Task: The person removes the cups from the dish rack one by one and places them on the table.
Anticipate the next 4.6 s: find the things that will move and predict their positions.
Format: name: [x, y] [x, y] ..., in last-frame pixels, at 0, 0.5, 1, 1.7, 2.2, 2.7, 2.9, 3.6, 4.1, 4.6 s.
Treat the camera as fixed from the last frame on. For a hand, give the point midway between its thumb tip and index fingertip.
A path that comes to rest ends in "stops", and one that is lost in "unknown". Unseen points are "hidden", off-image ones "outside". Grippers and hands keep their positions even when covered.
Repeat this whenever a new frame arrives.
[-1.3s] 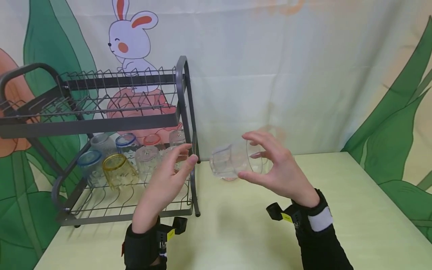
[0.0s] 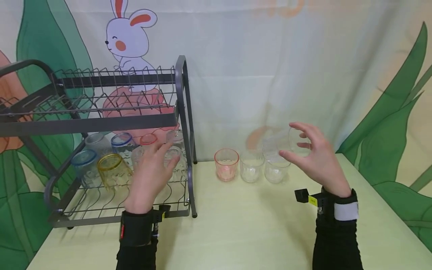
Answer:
clear glass tumbler: [281, 145] [300, 142] [311, 149] [306, 157] [300, 162] [294, 164] [295, 164] [304, 166] stops
clear faceted glass: [173, 163] [173, 163] [173, 163] [173, 163] [173, 163] [174, 159] [173, 159] [174, 158] [170, 162] [164, 164]
left hand: [176, 148] [176, 151] [177, 151] [179, 152] [180, 151] [180, 151] [180, 150] [178, 148] [167, 149] [162, 150]
right hand: [272, 138] [283, 137] [296, 138] [293, 146] [287, 153] [280, 156] [280, 156] [282, 156] [283, 141] [278, 137]

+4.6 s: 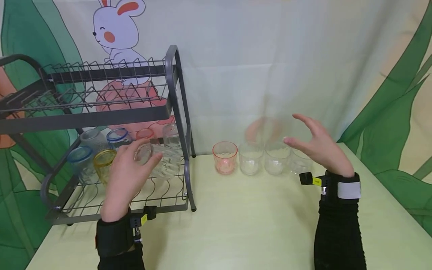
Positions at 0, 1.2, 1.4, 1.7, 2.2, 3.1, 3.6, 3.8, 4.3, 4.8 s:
clear faceted glass: [157, 159] [171, 159] [184, 158] [198, 156] [215, 155] [217, 152] [220, 157] [224, 156] [231, 158] [231, 165]
left hand: [158, 145] [158, 139] [171, 141] [183, 142] [197, 141] [197, 141] [205, 148] [203, 151] [168, 147] [157, 145]
right hand: [276, 128] [254, 134] [247, 138] [239, 144] [231, 150] [225, 149] [230, 153] [231, 153] [230, 156] [225, 161]

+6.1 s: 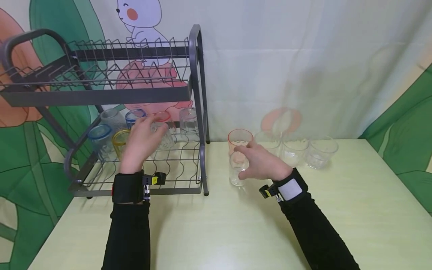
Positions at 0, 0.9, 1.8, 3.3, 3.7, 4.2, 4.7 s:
frosted ribbed glass: [163, 139] [162, 138] [163, 139] [167, 148] [171, 145] [194, 148] [223, 150]
left hand: [166, 121] [169, 126] [171, 127] [157, 129] [159, 128] [180, 131] [205, 133]
right hand: [230, 160] [228, 156] [230, 153] [247, 138] [244, 139] [235, 145] [233, 145]

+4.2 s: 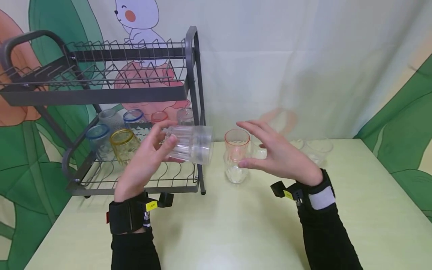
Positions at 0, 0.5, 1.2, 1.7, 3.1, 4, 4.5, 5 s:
frosted ribbed glass: [189, 144] [216, 146] [224, 144] [227, 144] [272, 133] [280, 139] [271, 159] [263, 165]
left hand: [177, 130] [201, 132] [210, 132] [212, 133] [154, 120] [130, 122] [137, 128] [139, 132]
right hand: [230, 143] [229, 144] [231, 143] [231, 142] [268, 130] [271, 136] [260, 151] [253, 156]

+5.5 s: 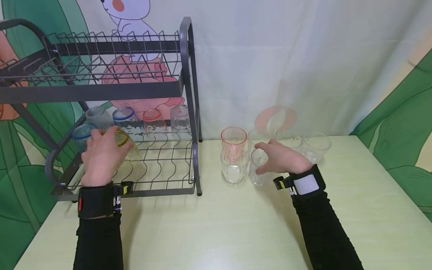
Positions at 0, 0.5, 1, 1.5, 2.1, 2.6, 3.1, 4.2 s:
yellow glass tumbler: [126, 146] [126, 148] [131, 149] [152, 147] [197, 145] [223, 138] [233, 135] [241, 133]
left hand: [131, 134] [132, 136] [133, 130] [146, 128] [181, 132] [201, 127] [211, 125] [221, 124]
right hand: [247, 156] [245, 155] [246, 146] [245, 139] [237, 139] [229, 145] [237, 136] [245, 135]

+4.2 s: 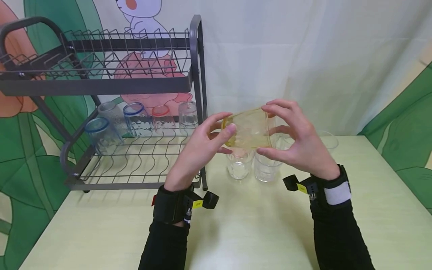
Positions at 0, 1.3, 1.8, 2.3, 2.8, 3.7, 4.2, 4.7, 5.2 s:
yellow glass tumbler: [247, 130] [302, 135] [311, 150] [306, 156] [300, 160] [292, 161] [293, 161] [296, 162] [296, 162]
left hand: [228, 122] [177, 113] [183, 115] [181, 117] [159, 116] [126, 118] [119, 126] [118, 128] [123, 127]
right hand: [251, 133] [286, 131] [292, 140] [286, 147] [281, 150] [272, 153] [272, 150] [275, 147] [281, 135]

